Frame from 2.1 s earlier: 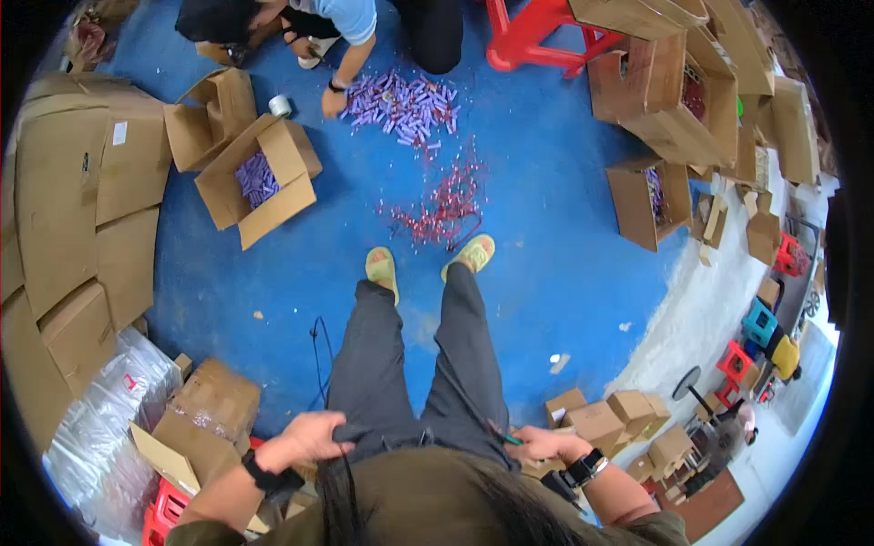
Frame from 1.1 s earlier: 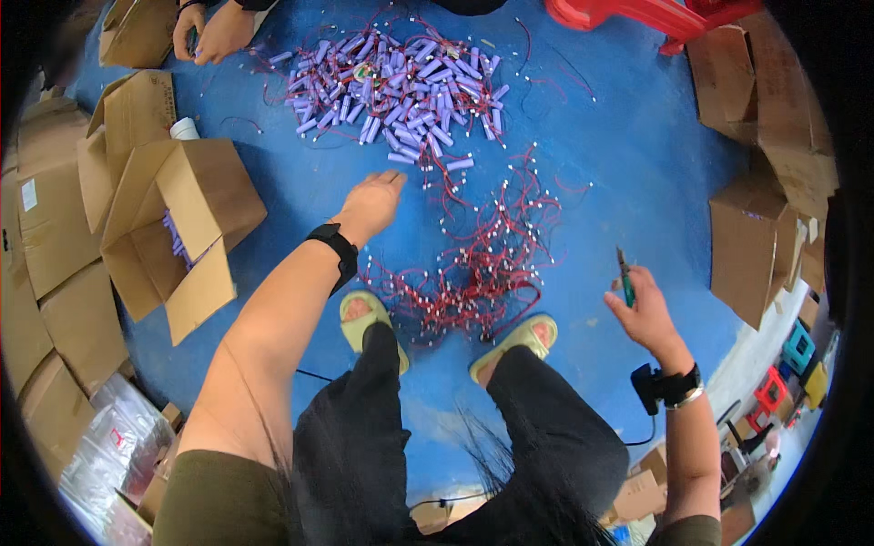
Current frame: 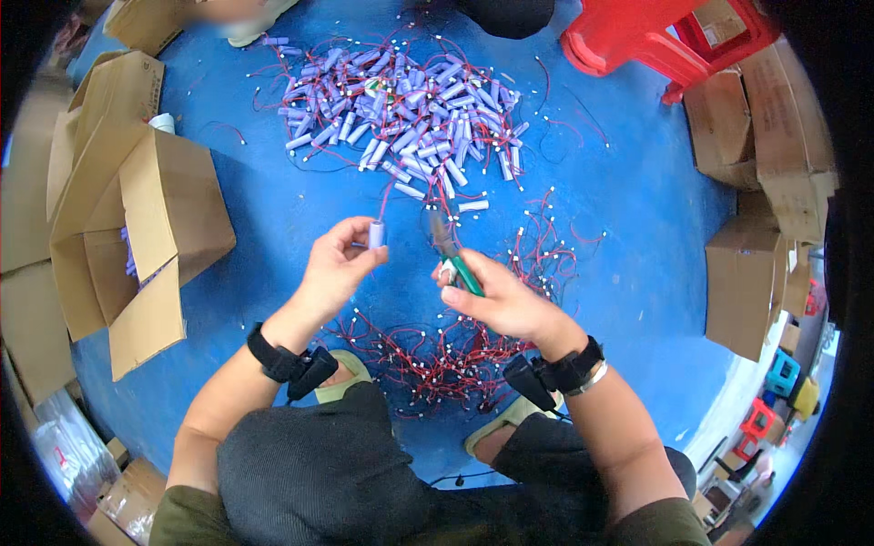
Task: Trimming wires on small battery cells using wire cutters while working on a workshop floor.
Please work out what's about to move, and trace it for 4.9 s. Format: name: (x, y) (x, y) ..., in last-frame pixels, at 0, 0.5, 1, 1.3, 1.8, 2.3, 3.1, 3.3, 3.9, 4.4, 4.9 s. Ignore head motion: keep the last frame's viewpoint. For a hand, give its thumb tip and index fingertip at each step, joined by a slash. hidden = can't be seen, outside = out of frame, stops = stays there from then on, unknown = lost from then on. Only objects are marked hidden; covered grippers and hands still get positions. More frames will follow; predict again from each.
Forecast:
green-handled wire cutters: (453, 257) (428, 254) (432, 264) (424, 219) (416, 247) (412, 246) (453, 221) (457, 324) (498, 273) (419, 224) (426, 223)
purple battery cell: (377, 235) (381, 235) (385, 249) (382, 224) (350, 227) (352, 226) (362, 263) (355, 223) (375, 194) (338, 223) (349, 223)
purple battery cell: hidden hidden hidden hidden hidden hidden hidden hidden (392, 193) (373, 212) (383, 213)
left hand: (382, 251)/(383, 235) (387, 249)/(383, 225) (394, 261)/(392, 239) (393, 243)/(387, 244) (342, 209)/(347, 206) (346, 210)/(354, 211) (366, 243)/(372, 248) (369, 223)/(368, 215) (399, 202)/(386, 192) (384, 225)/(366, 214) (393, 226)/(380, 211)
right hand: (439, 296)/(445, 287) (424, 284)/(446, 273) (427, 293)/(445, 284) (434, 248)/(455, 232) (430, 281)/(443, 264) (418, 284)/(429, 265) (462, 249)/(475, 242) (478, 344)/(475, 326) (495, 307)/(506, 286) (416, 260)/(435, 241) (423, 258)/(440, 239)

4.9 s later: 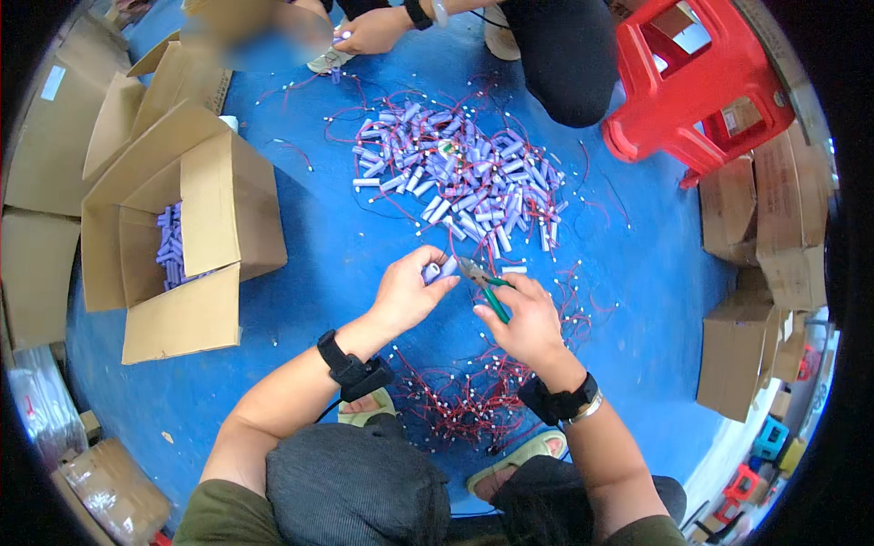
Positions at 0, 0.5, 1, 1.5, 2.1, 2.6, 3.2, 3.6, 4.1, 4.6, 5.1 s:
green-handled wire cutters: (483, 283) (454, 293) (462, 286) (470, 283) (473, 285) (497, 291) (467, 292) (471, 288) (489, 278) (547, 255) (551, 351)
purple battery cell: (430, 273) (403, 280) (405, 283) (405, 264) (410, 259) (415, 255) (407, 271) (416, 272) (408, 261) (374, 285) (110, 237)
purple battery cell: (448, 268) (417, 278) (423, 279) (419, 258) (424, 256) (428, 253) (427, 259) (438, 263) (444, 257) (400, 275) (123, 232)
left hand: (455, 280)/(445, 265) (424, 288)/(413, 274) (427, 295)/(424, 280) (429, 268)/(428, 262) (428, 324)/(416, 295) (433, 253)/(436, 245) (420, 236)/(425, 252) (426, 241)/(433, 256) (432, 245)/(434, 249) (388, 260)/(398, 273) (126, 229)/(120, 230)
right hand: (478, 312)/(493, 297) (446, 312)/(465, 303) (482, 292)/(467, 314) (466, 309)/(483, 302) (463, 309)/(480, 308) (482, 307)/(489, 313) (460, 327)/(476, 318) (463, 321)/(480, 311) (504, 301)/(507, 296) (552, 275)/(561, 276) (564, 366)/(561, 353)

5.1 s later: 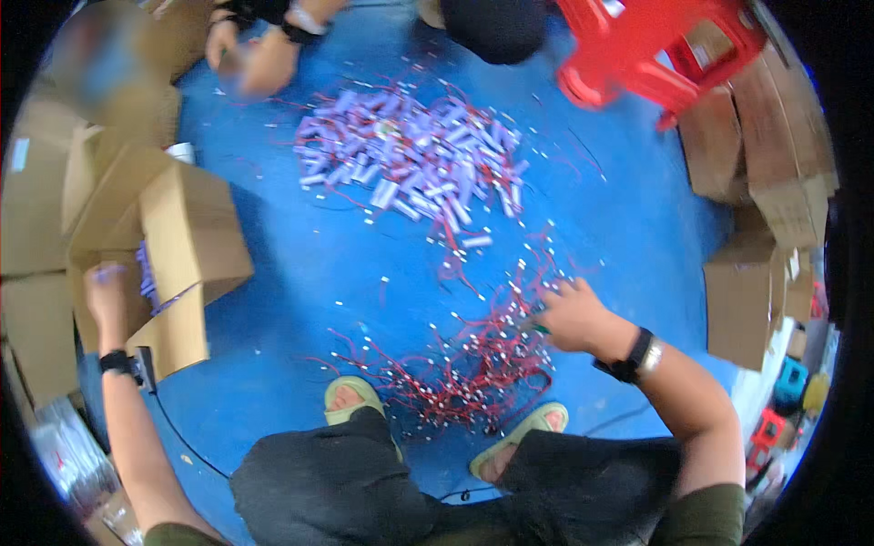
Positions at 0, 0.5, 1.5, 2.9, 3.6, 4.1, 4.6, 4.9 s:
green-handled wire cutters: (535, 324) (594, 294) (559, 303) (593, 296) (617, 327) (636, 284) (576, 292) (574, 292)
purple battery cell: hidden hidden hidden (573, 297) (579, 318) (532, 265) (538, 275) (544, 282)
left hand: (113, 267)/(109, 269) (63, 215)/(71, 155) (526, 229)/(522, 221) (578, 279)/(587, 280) (586, 310)/(583, 310) (523, 251)/(527, 240) (518, 260)/(532, 262) (526, 267)/(536, 270)
right hand: (551, 338)/(546, 324) (601, 322)/(601, 298) (564, 326)/(569, 310) (590, 315)/(607, 304) (634, 332)/(623, 332) (616, 297)/(638, 292) (577, 321)/(592, 307) (579, 308)/(596, 302)

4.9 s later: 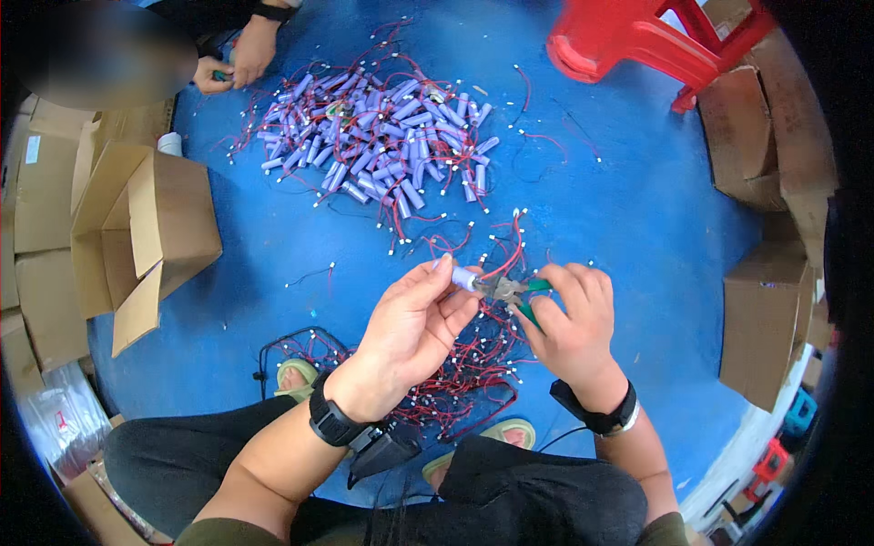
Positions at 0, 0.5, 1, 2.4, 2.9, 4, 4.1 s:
green-handled wire cutters: (515, 293) (521, 289) (498, 354) (545, 311) (543, 309) (527, 319) (527, 319)
purple battery cell: (463, 278) (472, 287) (413, 191) (466, 296) hidden (463, 320) (463, 321)
left hand: (437, 258)/(453, 263) (476, 295)/(479, 309) (427, 191)/(420, 196) (490, 299)/(506, 269) (497, 307)/(522, 275) (477, 265)/(481, 272) (478, 266)/(481, 274)
right hand: (521, 314)/(542, 310) (523, 313)/(544, 311) (505, 384)/(512, 365) (534, 348)/(549, 329) (541, 341)/(558, 323) (530, 351)/(545, 334) (531, 349)/(548, 332)

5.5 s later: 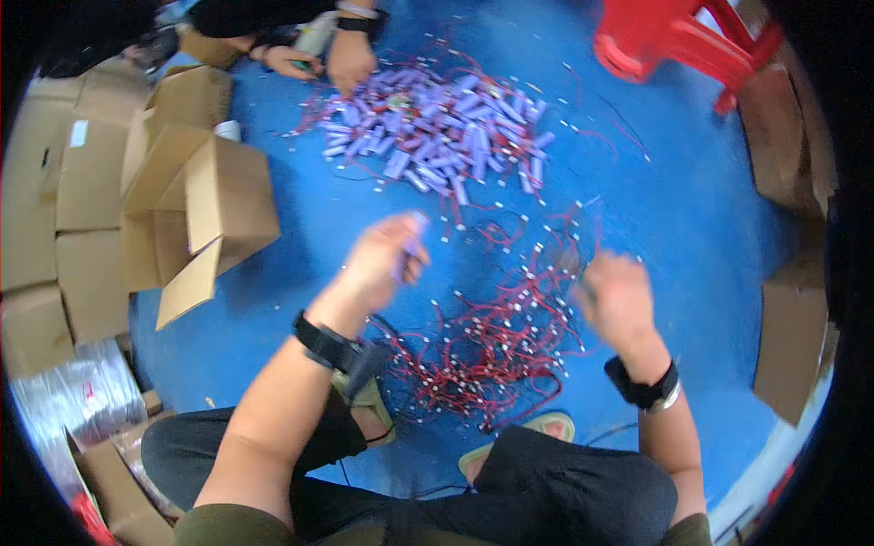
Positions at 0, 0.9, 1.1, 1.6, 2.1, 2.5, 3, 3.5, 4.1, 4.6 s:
green-handled wire cutters: (579, 277) (619, 359) (654, 381) (719, 438) (723, 319) (611, 45) (507, 247) (491, 252) (505, 249) (535, 236)
purple battery cell: hidden hidden hidden hidden hidden hidden (425, 209) (451, 224) (467, 224) (495, 220)
left hand: (405, 221)/(416, 225) (361, 152)/(361, 144) (370, 171)/(368, 164) (384, 91)/(374, 106) (374, 87)/(378, 88) (375, 123)/(386, 113) (432, 222)/(438, 203) (451, 236)/(456, 215) (463, 235)/(472, 212) (499, 226)/(494, 227)
right hand: (584, 301)/(591, 294) (610, 383)/(622, 366) (642, 404)/(657, 391) (696, 456)/(711, 437) (715, 334)/(729, 318) (616, 98)/(609, 73) (507, 282)/(518, 258) (488, 285)/(498, 267) (502, 282)/(514, 265) (547, 266)/(555, 256)

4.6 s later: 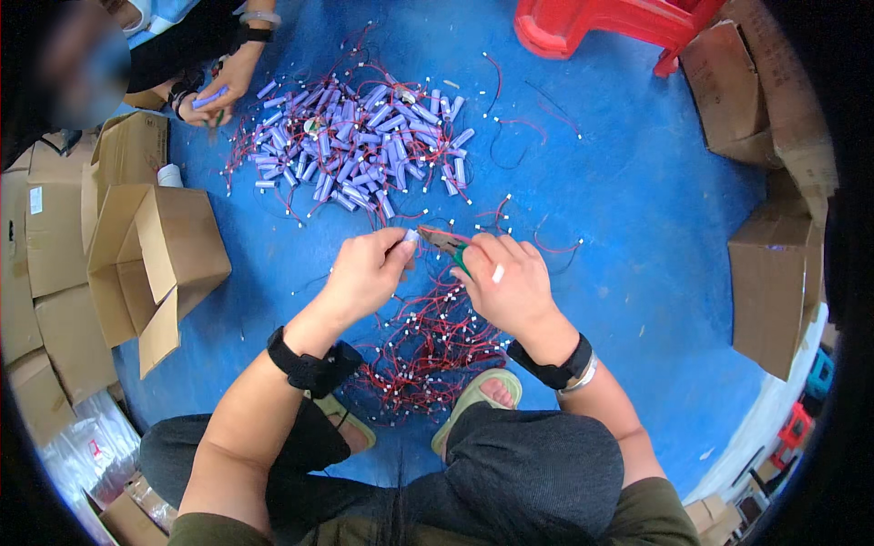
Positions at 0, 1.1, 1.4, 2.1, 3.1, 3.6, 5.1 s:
green-handled wire cutters: (452, 247) hidden (510, 217) (554, 217) (737, 418) (193, 217) (584, 319)
purple battery cell: (410, 239) (344, 240) (362, 226) hidden hidden (135, 180) hidden
left hand: (413, 245)/(410, 245) (358, 234)/(364, 232) (360, 229)/(361, 216) (170, 169)/(175, 164) (123, 119)/(139, 115) (116, 156)/(138, 135) (189, 211)/(204, 199)

